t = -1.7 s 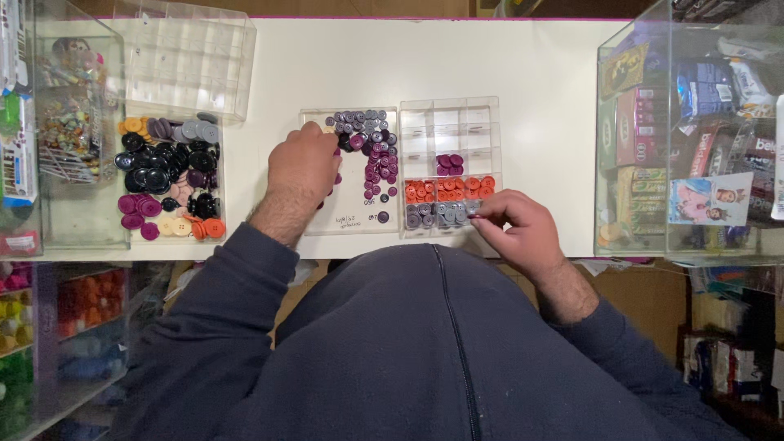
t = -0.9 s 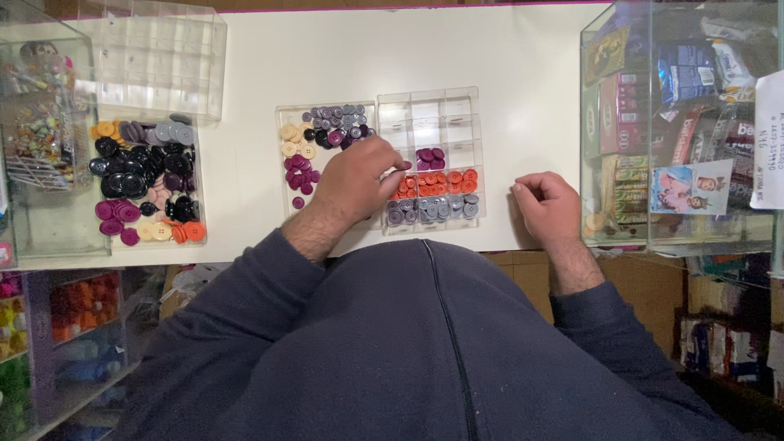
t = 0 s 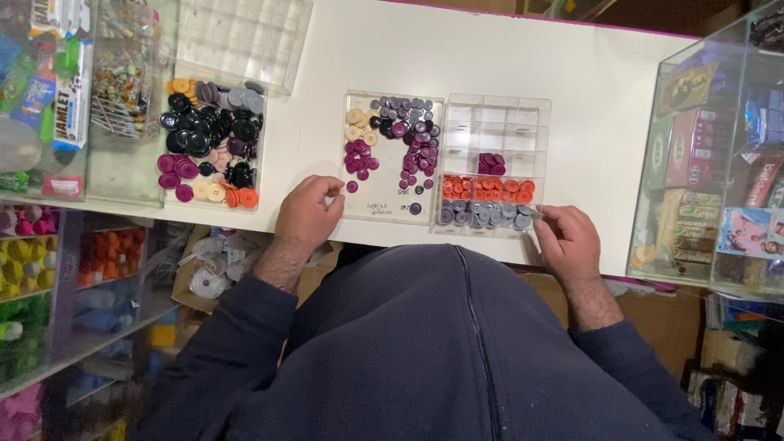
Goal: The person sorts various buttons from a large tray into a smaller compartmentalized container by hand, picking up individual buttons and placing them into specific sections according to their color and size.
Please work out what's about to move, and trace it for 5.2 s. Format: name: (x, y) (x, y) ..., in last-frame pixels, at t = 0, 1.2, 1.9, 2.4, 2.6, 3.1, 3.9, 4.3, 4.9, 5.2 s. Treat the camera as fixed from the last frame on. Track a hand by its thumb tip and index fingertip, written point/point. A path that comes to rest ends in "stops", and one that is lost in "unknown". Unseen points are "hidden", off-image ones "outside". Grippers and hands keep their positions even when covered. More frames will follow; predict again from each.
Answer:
left hand: (341, 198)/(341, 188) (394, 129)/(388, 133) (430, 153)/(434, 145) (341, 190)/(335, 180) (342, 189)/(336, 183) (338, 187)/(335, 183) (341, 189)/(336, 180) (391, 190)/(398, 169) (431, 182)/(430, 162) (426, 170)/(420, 169)
right hand: (535, 219)/(539, 208) (536, 217)/(533, 214) (532, 221)/(537, 215) (486, 201)/(490, 183) (418, 193)/(404, 170) (405, 177)/(403, 164) (403, 172)/(400, 173) (511, 161)/(504, 155) (577, 185)/(571, 179) (611, 192)/(602, 175)

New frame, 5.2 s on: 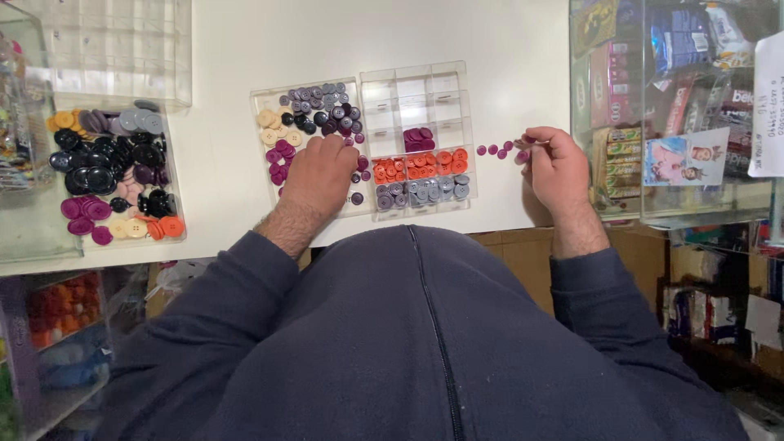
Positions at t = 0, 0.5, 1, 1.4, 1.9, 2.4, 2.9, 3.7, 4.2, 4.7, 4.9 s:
shallow clear tray of mixed buttons: (312, 152) (295, 157) (251, 161) stops
small purple button: (522, 157) (520, 161) (520, 161) hidden hidden hidden hidden (525, 172) (478, 142) (459, 131) (459, 131)
left hand: (354, 161)/(348, 162) (316, 172)/(314, 174) (278, 178)/(270, 175) (315, 175)/(304, 178) (356, 171)/(351, 163) (345, 200)/(347, 198) (351, 235)/(359, 231) (335, 195)/(336, 198) (340, 192)/(331, 196) (437, 139)/(438, 137) (337, 146)/(345, 135)
right hand: (539, 149)/(527, 134) (536, 161)/(523, 150) (533, 162)/(530, 155) (528, 163)/(528, 156) (531, 159)/(528, 154) (527, 161)/(524, 158) (523, 164)/(522, 162) (524, 182)/(532, 163) (486, 147)/(485, 137) (507, 171)/(505, 159) (507, 174)/(504, 168)

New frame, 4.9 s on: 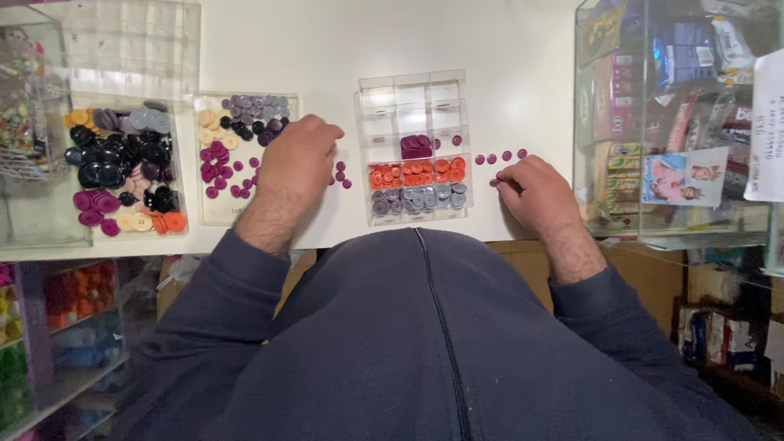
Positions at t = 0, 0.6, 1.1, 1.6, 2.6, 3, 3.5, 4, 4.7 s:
small purple button: (507, 154) (507, 154) (507, 154) (507, 154) (507, 163) (508, 174) (507, 181) hidden hidden
small purple button: (522, 153) (522, 153) (522, 153) (522, 153) (522, 153) (522, 153) (522, 153) (512, 147) (509, 182)
small purple button: (495, 183) (478, 196) (481, 186) hidden hidden hidden hidden hidden hidden
left hand: (330, 151)/(339, 141) (326, 182)/(324, 185) (325, 181)/(327, 181) (435, 145)/(438, 143) (318, 194)/(315, 195) (341, 176)/(332, 182) (380, 146)/(386, 140) (333, 182)/(332, 178) (419, 151)/(423, 139)
right hand: (502, 185)/(500, 178) (478, 202)/(476, 193) (482, 194)/(487, 187) (496, 191)/(496, 181) (507, 175)/(505, 164) (509, 180)/(513, 174) (509, 185)/(511, 179) (507, 156)/(510, 138) (512, 184)/(515, 179)

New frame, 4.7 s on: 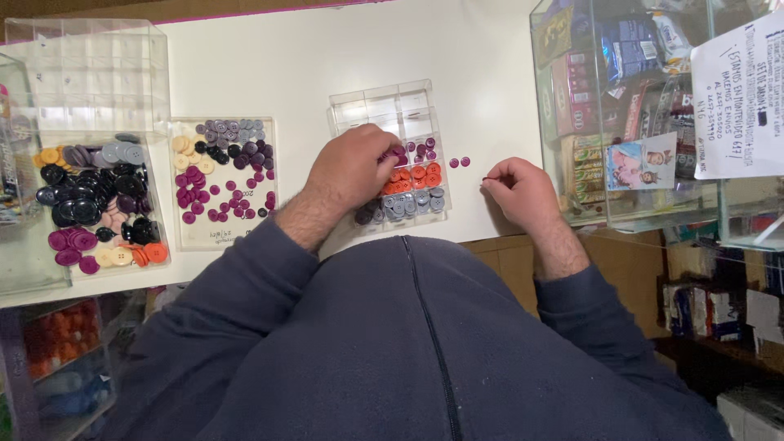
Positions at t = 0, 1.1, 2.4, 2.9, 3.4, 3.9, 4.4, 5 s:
shallow clear tray of mixed buttons: (228, 183) (228, 183) (228, 183) (228, 183) (228, 183) (223, 184) (239, 179) (245, 177)
clear compartment box with sorted buttons: (391, 154) (391, 154) (391, 154) (391, 154) (391, 154) (392, 158) (352, 165) (344, 162)
small purple button: (454, 163) (454, 163) (481, 204) (488, 203) (484, 193) hidden hidden hidden
small purple button: (466, 162) (479, 186) hidden hidden hidden hidden hidden hidden
left hand: (395, 160)/(397, 148) (410, 151)/(408, 146) (321, 206)/(319, 206) (325, 190)/(324, 186) (350, 176)/(352, 174) (274, 249)/(262, 233) (291, 240)/(289, 245) (248, 225)/(248, 211)
right hand: (488, 184)/(490, 178) (481, 189)/(486, 183) (487, 205)/(490, 199) (490, 206)/(496, 205) (487, 197)/(486, 190) (444, 184)/(442, 164) (399, 198)/(399, 169) (315, 218)/(303, 195)

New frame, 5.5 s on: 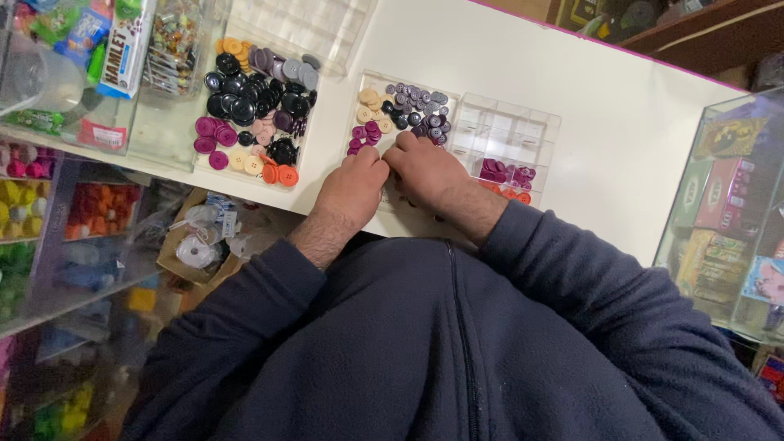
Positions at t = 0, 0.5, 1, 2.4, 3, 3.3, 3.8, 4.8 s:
left hand: (377, 183)/(376, 176) (379, 181)/(377, 180) (381, 173)/(378, 182) (531, 197)/(538, 199) (607, 204)/(612, 208) (479, 150)/(506, 143) (395, 187)/(406, 166) (438, 186)/(442, 172)
right hand: (400, 186)/(398, 167) (404, 180)/(401, 169) (406, 176)/(401, 172) (586, 206)/(583, 199) (635, 230)/(633, 207) (648, 242)/(664, 219) (601, 245)/(602, 239) (560, 239)/(568, 229)

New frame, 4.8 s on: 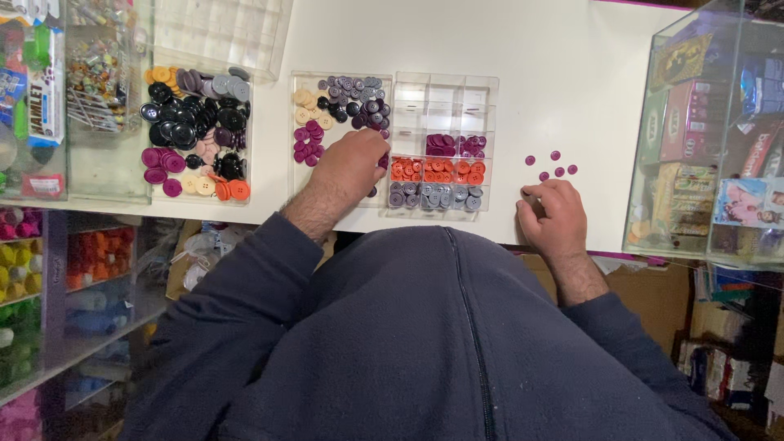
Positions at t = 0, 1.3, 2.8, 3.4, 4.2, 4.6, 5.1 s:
small purple button: (527, 192) (527, 192) (527, 192) (527, 192) (513, 206) (493, 159) hidden
left hand: (382, 173)/(382, 158) (425, 156)/(429, 148) (346, 177)/(343, 174) (391, 172)/(393, 167) (351, 164)/(356, 147) (354, 154)/(353, 157) (456, 150)/(453, 148)
right hand: (520, 202)/(526, 191) (545, 212)/(548, 206) (529, 206)/(534, 201) (513, 167)/(512, 161) (514, 208)/(520, 201) (496, 159)/(500, 155) (529, 192)/(533, 178)

